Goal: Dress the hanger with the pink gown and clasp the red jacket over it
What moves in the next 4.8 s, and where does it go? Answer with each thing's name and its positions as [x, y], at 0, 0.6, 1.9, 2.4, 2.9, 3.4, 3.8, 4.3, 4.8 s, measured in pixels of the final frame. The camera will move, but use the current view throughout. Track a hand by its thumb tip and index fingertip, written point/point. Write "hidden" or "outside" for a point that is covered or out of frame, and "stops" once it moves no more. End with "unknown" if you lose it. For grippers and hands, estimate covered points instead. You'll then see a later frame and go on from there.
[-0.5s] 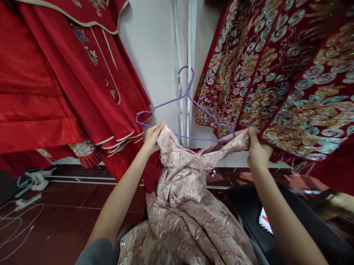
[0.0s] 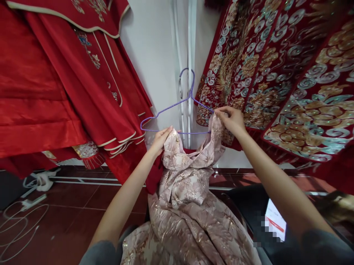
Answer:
red jacket with clasps: [155, 175] [155, 175] [155, 175] [154, 173] [154, 170] [186, 144] [190, 133] [189, 134] [193, 127]
left hand: [173, 126]/[177, 132] [142, 135]/[144, 135] [153, 142]/[153, 145] unknown
right hand: [217, 111]/[216, 111] [223, 109]/[220, 111] [231, 142]/[223, 144] unknown

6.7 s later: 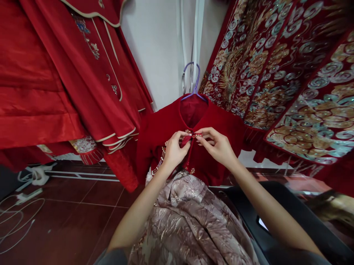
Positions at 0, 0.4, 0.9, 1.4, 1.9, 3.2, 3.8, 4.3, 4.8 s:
left hand: [189, 142]/[190, 137] [191, 143]/[191, 135] [189, 141]/[187, 136] [191, 140]/[189, 134] [192, 139]/[191, 135] [192, 139]/[190, 134] [187, 147]/[192, 143] [165, 146]/[167, 148] [166, 148]/[166, 146]
right hand: [198, 138]/[196, 134] [197, 136]/[196, 133] [199, 138]/[196, 134] [198, 136]/[195, 133] [198, 135]/[194, 133] [194, 150]/[203, 139] [197, 164]/[197, 158] [178, 153]/[180, 150] [176, 150]/[176, 147]

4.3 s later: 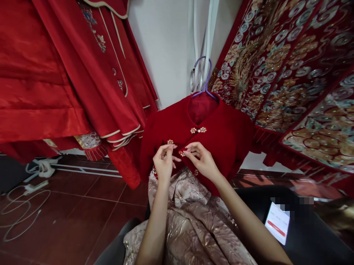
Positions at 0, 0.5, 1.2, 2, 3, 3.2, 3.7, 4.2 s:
left hand: [172, 145]/[173, 147] [172, 147]/[171, 145] [178, 150]/[175, 145] [174, 156]/[172, 147] [174, 173]/[173, 167] [175, 172]/[174, 166] [177, 171]/[174, 166] [178, 170]/[176, 165]
right hand: [185, 153]/[187, 149] [183, 149]/[183, 147] [182, 149]/[181, 147] [188, 150]/[186, 149] [187, 173]/[185, 172] [183, 172]/[179, 169] [182, 166]/[177, 164] [182, 166]/[178, 164]

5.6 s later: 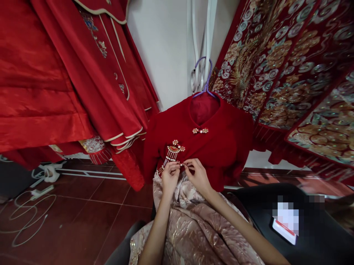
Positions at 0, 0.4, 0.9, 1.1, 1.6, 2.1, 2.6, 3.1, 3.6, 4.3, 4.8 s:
red jacket with clasps: [199, 142] [199, 142] [199, 143] [199, 143] [201, 145] [201, 143] [203, 145] [207, 143] [210, 142] [209, 140] [206, 115]
left hand: [178, 168]/[177, 164] [179, 169]/[180, 166] [181, 169]/[181, 168] [181, 169]/[180, 168] [179, 148]/[180, 146] [181, 148]/[180, 145] [188, 139]/[191, 141] [204, 131]/[201, 130] [204, 132]/[205, 132] [196, 128]/[196, 121] [161, 130]/[163, 111]
right hand: [187, 166]/[185, 164] [193, 167]/[191, 165] [188, 169]/[187, 166] [186, 169]/[186, 168] [201, 182]/[201, 178] [201, 182]/[201, 179] [208, 189]/[208, 184] [219, 189]/[216, 184] [220, 179]/[213, 177] [213, 122]/[228, 107] [242, 128]/[242, 114]

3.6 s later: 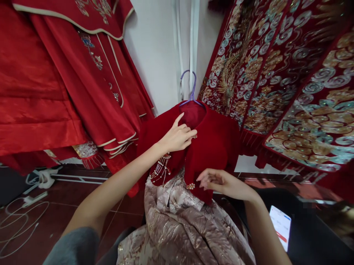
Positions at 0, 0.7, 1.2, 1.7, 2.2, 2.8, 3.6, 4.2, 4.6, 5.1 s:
pink brocade gown: [180, 212] [180, 212] [180, 212] [180, 212] [180, 212] [172, 201] [181, 205] [177, 200] [180, 202] [182, 202]
red jacket with clasps: [192, 147] [186, 146] [185, 124] [186, 128] [187, 152] [146, 174] stops
purple wire hanger: [191, 101] [191, 101] [191, 101] [191, 101] [191, 101] [191, 101] [191, 101] [191, 101] [191, 101] [190, 113]
left hand: [191, 138]/[192, 138] [184, 134]/[184, 128] [151, 136]/[153, 118] [146, 125]/[145, 128] unknown
right hand: [204, 183]/[199, 181] [199, 129]/[211, 115] [228, 134]/[228, 121] [235, 116]/[234, 115] [220, 147]/[220, 143] [233, 120]/[232, 120] [237, 155]/[237, 155] unknown

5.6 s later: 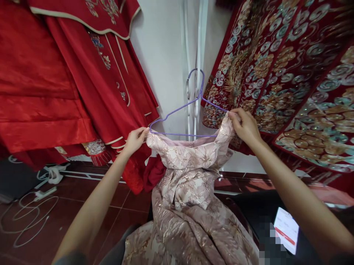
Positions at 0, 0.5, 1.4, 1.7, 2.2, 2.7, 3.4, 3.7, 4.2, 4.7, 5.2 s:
red jacket with clasps: [154, 173] [154, 173] [154, 173] [154, 173] [155, 172] [154, 165] [198, 132] [199, 131] [200, 125] [193, 127] [193, 126]
left hand: [150, 129]/[152, 133] [144, 132]/[147, 134] [164, 120]/[166, 120] [164, 123]/[164, 118] [164, 158]/[160, 156] [157, 143]/[156, 146] [163, 127]/[160, 122] [162, 124]/[164, 122] [152, 123]/[158, 114] [155, 128]/[150, 125] [166, 135]/[163, 130]
right hand: [231, 115]/[228, 115] [231, 114]/[229, 114] [231, 115]/[228, 112] [244, 127]/[246, 116] unknown

